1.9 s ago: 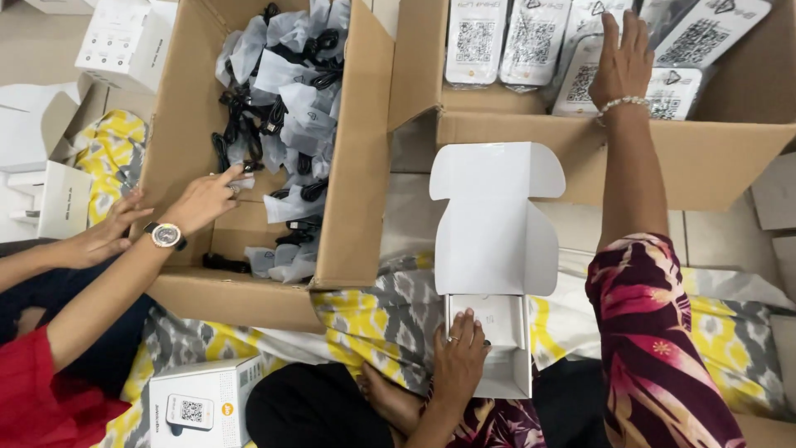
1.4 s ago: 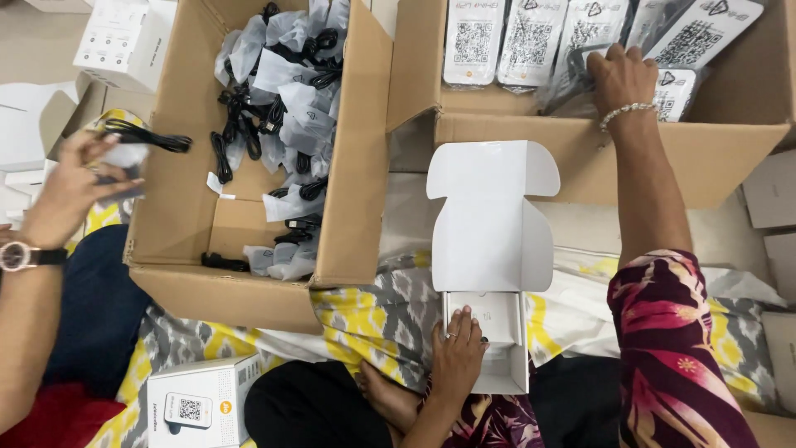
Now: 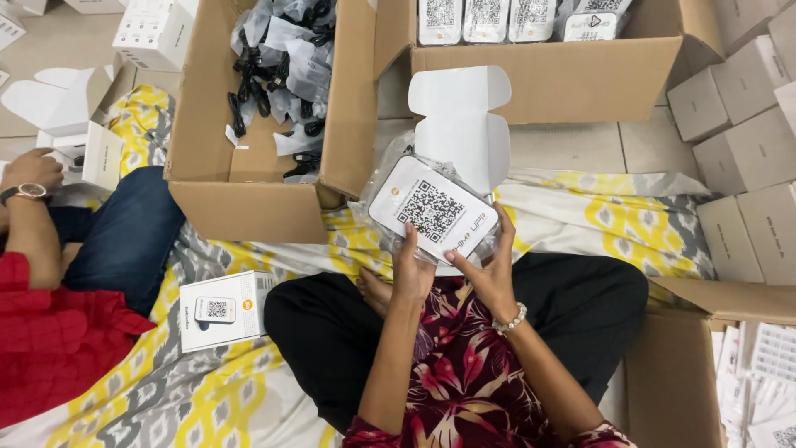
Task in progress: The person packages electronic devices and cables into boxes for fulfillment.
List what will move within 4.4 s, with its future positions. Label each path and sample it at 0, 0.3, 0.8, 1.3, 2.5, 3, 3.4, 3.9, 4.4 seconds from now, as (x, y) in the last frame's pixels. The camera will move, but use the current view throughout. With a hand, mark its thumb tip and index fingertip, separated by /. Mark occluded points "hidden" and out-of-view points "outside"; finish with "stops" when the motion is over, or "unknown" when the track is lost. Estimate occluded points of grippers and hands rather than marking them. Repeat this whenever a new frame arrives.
QR code device in clear plastic bag: (432, 210) (454, 225) (445, 243) (453, 259) (447, 268) (442, 267) (437, 268) stops
left hand: (409, 227)/(417, 211) (434, 251)/(436, 222) (433, 257)/(429, 235) (475, 312)/(455, 257) (414, 269)/(419, 257) (428, 271)/(393, 259) (419, 264)/(398, 261) (419, 295)/(429, 290) (412, 279)/(400, 267)
right hand: (449, 253)/(502, 205) (484, 234)/(488, 211) (500, 248)/(492, 240) (476, 254)/(470, 240) (489, 270)/(470, 265) (473, 268)/(463, 269) (474, 277)/(463, 278) (488, 267)/(480, 269) (475, 260)/(461, 256)

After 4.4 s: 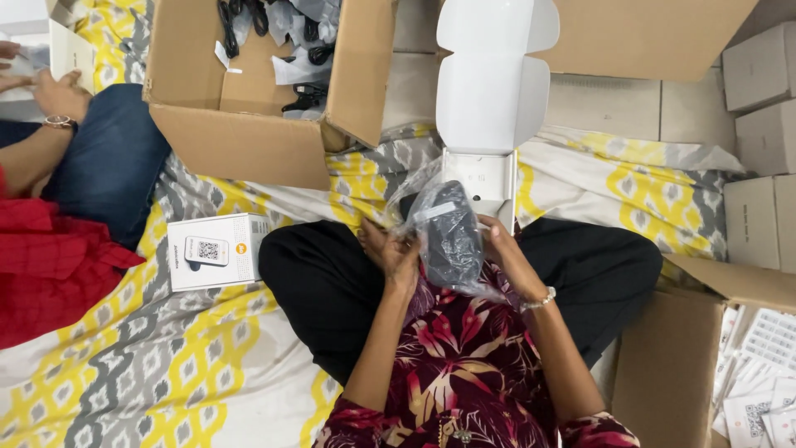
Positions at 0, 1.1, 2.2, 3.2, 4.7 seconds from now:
QR code device in clear plastic bag: (449, 234) (444, 224) (449, 216) (433, 241) (430, 265)
left hand: (422, 237)/(410, 222) (438, 220)/(424, 215) (409, 225)/(408, 220) (404, 232)/(409, 224) (401, 228)/(399, 219)
right hand: (496, 225)/(478, 218) (487, 221)/(473, 210) (485, 219)/(475, 225) (467, 237)/(459, 233) (457, 237)/(447, 225)

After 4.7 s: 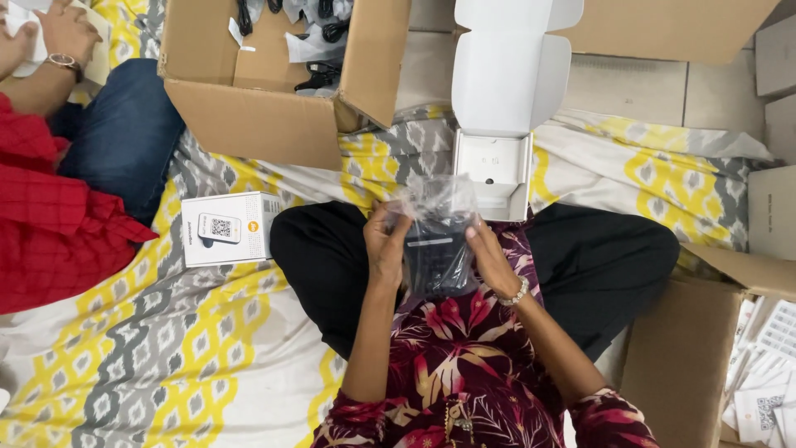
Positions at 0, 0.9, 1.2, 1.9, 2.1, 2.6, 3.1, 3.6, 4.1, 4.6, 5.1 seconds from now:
QR code device in clear plastic bag: (439, 251) (444, 249) (471, 272) (485, 282) (483, 284) (481, 297) (484, 294) (479, 278) (494, 178) stops
left hand: (411, 214)/(410, 205) (418, 174)/(429, 173) (439, 196)/(459, 182) (477, 301)/(464, 274) (474, 290)/(465, 273) (448, 278)/(450, 249) (441, 285)/(459, 285) (460, 272)/(454, 273) (469, 169)/(468, 183) (464, 169)/(446, 168) (474, 225)/(477, 167)
right hand: (468, 224)/(458, 213) (492, 202)/(484, 191) (480, 259)/(485, 226) (504, 307)/(546, 274) (505, 306)/(501, 284) (492, 309)/(499, 279) (498, 295)/(507, 281) (495, 272)/(508, 284) (518, 162)/(525, 186) (516, 171)/(534, 181) (514, 225)/(511, 160)

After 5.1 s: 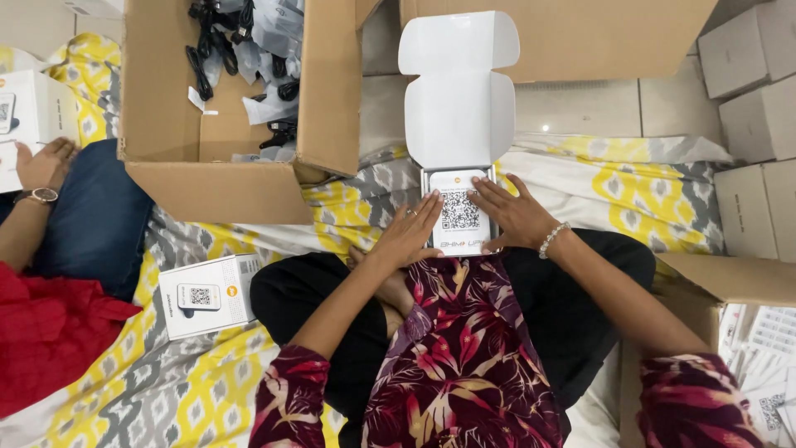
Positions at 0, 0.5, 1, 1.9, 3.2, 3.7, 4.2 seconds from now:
QR code card: hidden hidden hidden outside (483, 366) (449, 306) (446, 224)
left hand: (445, 259)/(440, 202) (441, 264)/(444, 196) (404, 216)/(402, 207) (692, 370)/(740, 364) (436, 257)/(438, 243) (446, 290)/(410, 263) (457, 257)/(426, 238)
right hand: (484, 255)/(470, 192) (484, 260)/(468, 197) (611, 324)/(614, 313) (756, 376)/outside (506, 288)/(565, 243) (498, 232)/(509, 193) (457, 204)/(472, 170)

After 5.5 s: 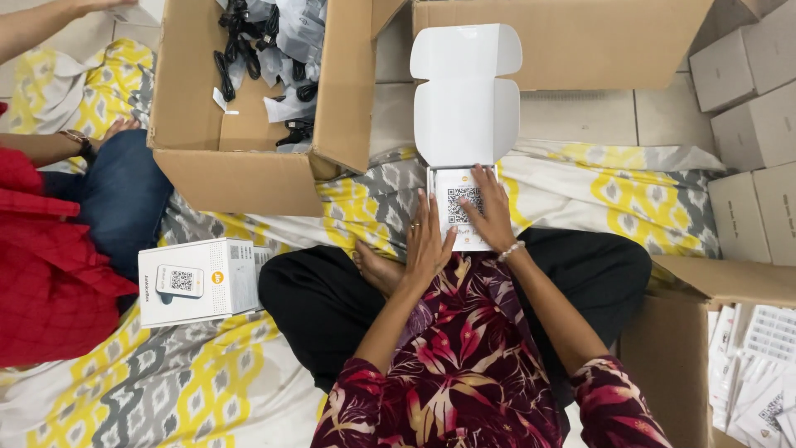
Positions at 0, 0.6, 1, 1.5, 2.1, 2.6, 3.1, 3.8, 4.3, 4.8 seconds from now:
left hand: (454, 227)/(430, 197) (419, 148)/(397, 111) (431, 214)/(427, 197) (450, 227)/(435, 201) (470, 267)/(446, 231) (460, 244)/(415, 237) (456, 231)/(440, 221) (426, 225)/(415, 215) (435, 209)/(427, 192) (406, 175)/(413, 177)
right hand: (461, 199)/(473, 168) (511, 143)/(521, 129) (503, 199)/(509, 189) (497, 208)/(506, 195) (492, 217)/(500, 192) (521, 147)/(514, 141) (471, 176)/(494, 144) (467, 203)/(507, 161) (479, 208)/(494, 185) (525, 190)/(506, 171)

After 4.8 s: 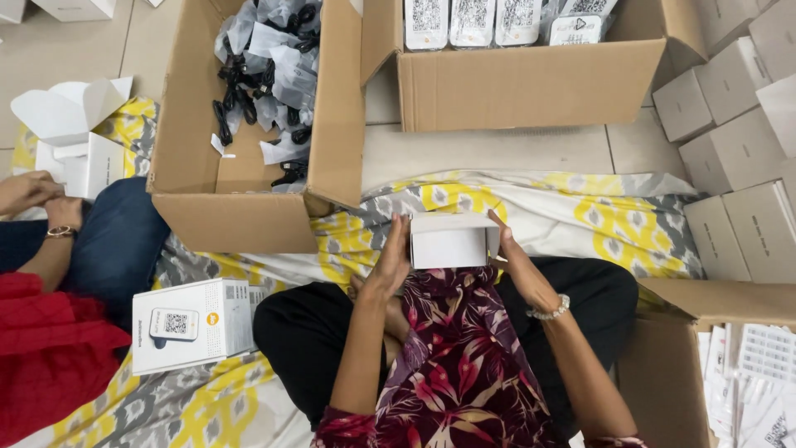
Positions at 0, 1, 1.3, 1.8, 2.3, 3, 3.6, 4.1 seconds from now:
white product box with hinged lid: (450, 240) (447, 222) (444, 223) (445, 256) (455, 267) outside outside outside
left hand: (398, 220)/(405, 220) (431, 259)/(414, 193) (413, 253)/(423, 221) (401, 284)/(386, 262) (440, 295)/(427, 278) (592, 298)/(603, 289) (588, 329)/(590, 316) (594, 332)/(597, 319)
right hand: (511, 231)/(492, 212) (477, 235)/(477, 203) (468, 253)/(467, 220) (476, 279)/(471, 247) (504, 280)/(512, 246) (794, 298)/(769, 260) outside outside

